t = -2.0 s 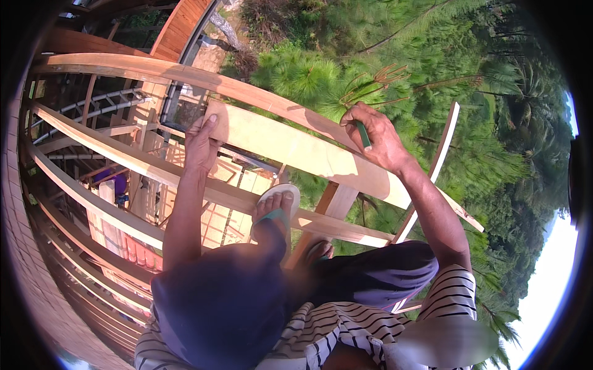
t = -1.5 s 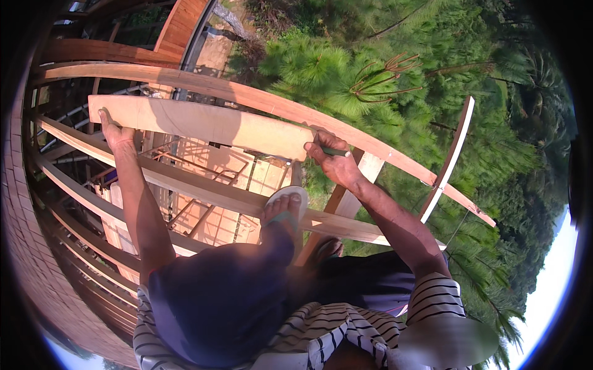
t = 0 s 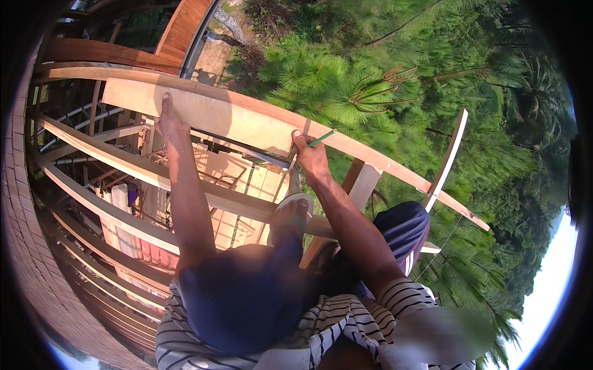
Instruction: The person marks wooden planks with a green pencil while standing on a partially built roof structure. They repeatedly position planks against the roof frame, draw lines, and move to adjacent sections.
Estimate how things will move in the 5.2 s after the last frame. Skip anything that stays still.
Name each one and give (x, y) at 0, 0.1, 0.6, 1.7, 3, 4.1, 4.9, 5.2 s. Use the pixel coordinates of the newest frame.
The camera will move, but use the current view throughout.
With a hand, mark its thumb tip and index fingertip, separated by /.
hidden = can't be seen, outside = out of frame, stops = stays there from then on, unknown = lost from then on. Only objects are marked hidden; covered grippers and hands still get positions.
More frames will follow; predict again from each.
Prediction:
flat light wooden plank: (204, 114) (198, 112) (200, 106) (194, 99) (198, 92) (155, 216) (183, 313) (207, 281)
green carpenter pencil: (320, 140) (321, 136) (331, 135) (119, 41) (239, 53) (290, 91) (280, 78) (284, 80)
left hand: (170, 93)/(167, 93) (170, 93)/(165, 95) (178, 89)/(171, 89) (183, 89)/(178, 90) (187, 81)/(183, 82) (137, 215)/(133, 215) (171, 312)/(170, 309) (189, 276)/(181, 280)
right hand: (296, 130)/(294, 146) (296, 130)/(295, 146) (306, 128)/(308, 140) (110, 64)/(115, 63) (224, 56)/(223, 55) (274, 98)/(293, 86) (291, 96)/(292, 78) (286, 96)/(293, 82)

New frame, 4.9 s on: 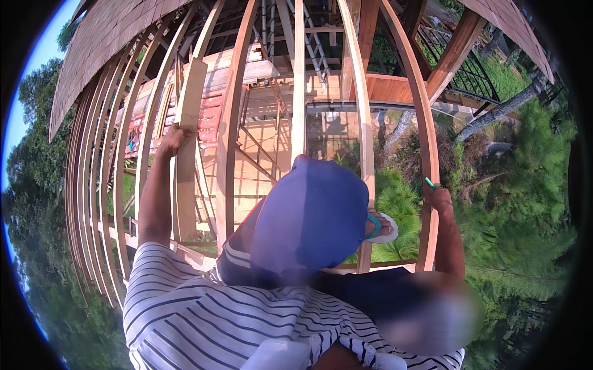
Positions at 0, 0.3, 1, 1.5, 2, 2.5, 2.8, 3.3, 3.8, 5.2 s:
flat light wooden plank: (186, 148) (218, 174) (189, 145) (166, 122) (225, 33) (243, 76) (235, 74) (230, 82) (233, 88) (387, 33)
green carpenter pencil: (430, 183) (433, 186) (423, 187) (417, 185) (432, 203) (440, 220) (434, 211) (419, 193) (400, 170) (425, 93)
left hand: (188, 133)/(188, 131) (221, 153)/(212, 144) (205, 175)/(194, 172) (169, 128)/(164, 127) (228, 17)/(224, 24) (241, 69)/(241, 66) (239, 75)/(237, 73) (234, 80)/(228, 79) (235, 83)/(225, 81) (375, 8)/(373, 9)
right hand: (422, 196)/(432, 191) (424, 192)/(431, 192) (423, 190)/(431, 192) (420, 190)/(432, 192) (427, 205)/(438, 205) (434, 216)/(444, 217) (436, 230)/(446, 227) (427, 229)/(436, 229) (402, 157)/(407, 162) (422, 79)/(423, 85)

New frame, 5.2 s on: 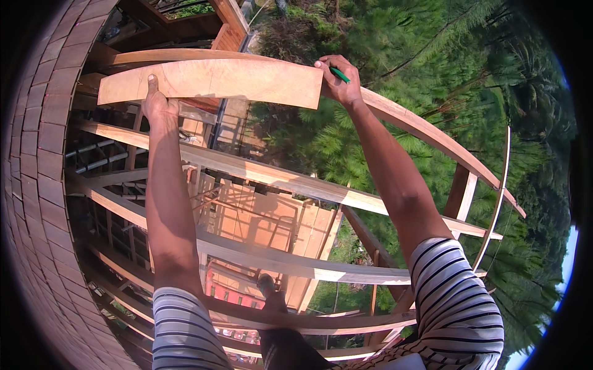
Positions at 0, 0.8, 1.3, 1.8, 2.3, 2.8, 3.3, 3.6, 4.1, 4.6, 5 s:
flat light wooden plank: (206, 79) (207, 72) (207, 73) (209, 72) (205, 71) (207, 67) (207, 63) (210, 65) (205, 69) (203, 71) (214, 70)
green carpenter pencil: (338, 74) (324, 82) (321, 78) (323, 79) (325, 78) (334, 77) (208, 17) (202, 21) (197, 28) (195, 31) (231, 19)
left hand: (148, 79)/(147, 81) (170, 61)/(166, 67) (173, 60)/(169, 70) (180, 62)/(157, 66) (205, 53)/(202, 45) (269, 72)/(242, 55) (256, 63)/(250, 54) (249, 64)/(244, 54) (257, 64)/(252, 56) (254, 65)/(249, 59) (259, 69)/(250, 53)
right hand: (314, 64)/(318, 66) (301, 82)/(316, 74) (302, 81)/(317, 76) (303, 81)/(317, 75) (305, 79)/(320, 76) (315, 69)/(325, 68) (184, 35)/(183, 33) (176, 44)/(180, 42) (177, 48)/(183, 44) (176, 50)/(182, 45) (222, 30)/(216, 26)

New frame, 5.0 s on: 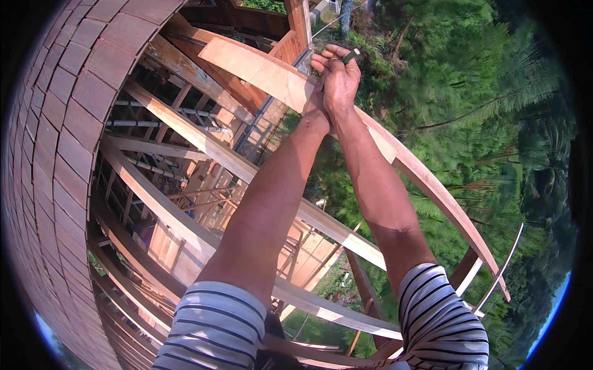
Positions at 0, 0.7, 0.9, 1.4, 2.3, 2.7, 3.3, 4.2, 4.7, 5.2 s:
flat light wooden plank: (301, 94) (285, 80) (291, 78) (322, 57) (95, 301) (46, 261) (49, 249) (58, 238) (66, 252) (66, 267)
green carpenter pencil: (349, 56) (354, 131) (357, 130) (377, 117) (132, 333) (55, 253) (67, 240) (72, 228) (79, 246) (79, 251)
left hand: (348, 114)/(342, 93) (360, 120)/(339, 84) (334, 145)/(308, 100) (221, 305)/(198, 307) (232, 317)/(205, 307) (224, 333)/(222, 328) (221, 334)/(219, 331) (232, 327)/(229, 323) (190, 331)/(195, 329) (122, 361)/(121, 360)
right hand: (335, 63)/(331, 55) (349, 146)/(364, 115) (353, 141)/(369, 113) (363, 129)/(389, 108) (139, 334)/(113, 319) (64, 263)/(49, 243) (72, 247)/(59, 232) (77, 234)/(65, 222) (83, 250)/(69, 238) (82, 255)/(67, 242)

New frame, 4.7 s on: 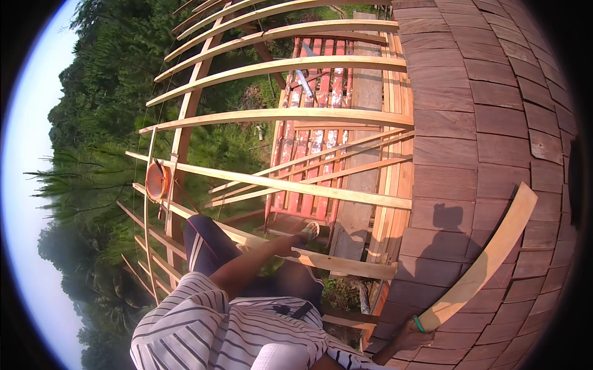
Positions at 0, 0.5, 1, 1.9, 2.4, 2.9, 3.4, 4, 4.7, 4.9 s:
flat light wooden plank: (488, 262) (487, 256) (482, 261) (524, 244) (533, 186) (535, 216) (521, 211) (517, 210) (509, 86) (487, 38)
green carpenter pencil: (419, 324) (427, 313) (426, 313) (451, 315) (485, 266) (477, 286) (476, 271) (478, 262) (479, 138) (473, 76)
left hand: (297, 258)/(301, 242) (322, 270)/(337, 241) (321, 251)/(338, 224) (355, 129)/(341, 115) (353, 133)/(340, 115) (344, 138)/(336, 124) (333, 137)/(335, 123) (231, 151)/(229, 149) (225, 136)/(223, 142) (230, 105)/(226, 111)
right hand: (419, 317)/(434, 328) (426, 308)/(442, 321) (418, 309)/(436, 322) (448, 300)/(457, 313) (478, 254)/(491, 275) (472, 271)/(487, 291) (468, 267)/(483, 276) (468, 257)/(478, 272) (469, 120)/(477, 135) (463, 65)/(473, 80)

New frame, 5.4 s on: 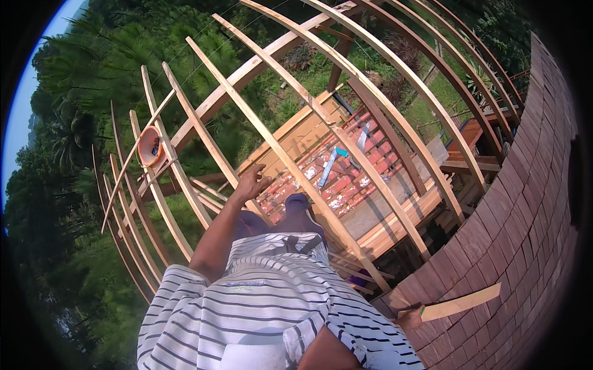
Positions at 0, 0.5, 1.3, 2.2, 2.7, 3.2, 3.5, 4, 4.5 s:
flat light wooden plank: (459, 304) (459, 298) (454, 296) (445, 303) (442, 298) (446, 296) (452, 288) (457, 141) (397, 95)
green carpenter pencil: (422, 314) (419, 311) (413, 310) (399, 315) (401, 310) (403, 307) (414, 274) (430, 196) (423, 169)
left hand: (269, 178)/(262, 165) (194, 207)/(186, 208) (337, 122)/(335, 110) (352, 142)/(346, 136) (365, 125)/(361, 120) (358, 98)/(351, 92) (300, 123)/(297, 118) (354, 93)/(347, 94) (395, 86)/(394, 88)
right hand: (415, 304)/(421, 311) (419, 302)/(420, 315) (413, 302)/(415, 314) (399, 309)/(402, 324) (398, 307)/(402, 322) (404, 305)/(406, 317) (411, 297)/(413, 307) (426, 190)/(439, 195) (419, 163)/(429, 152)

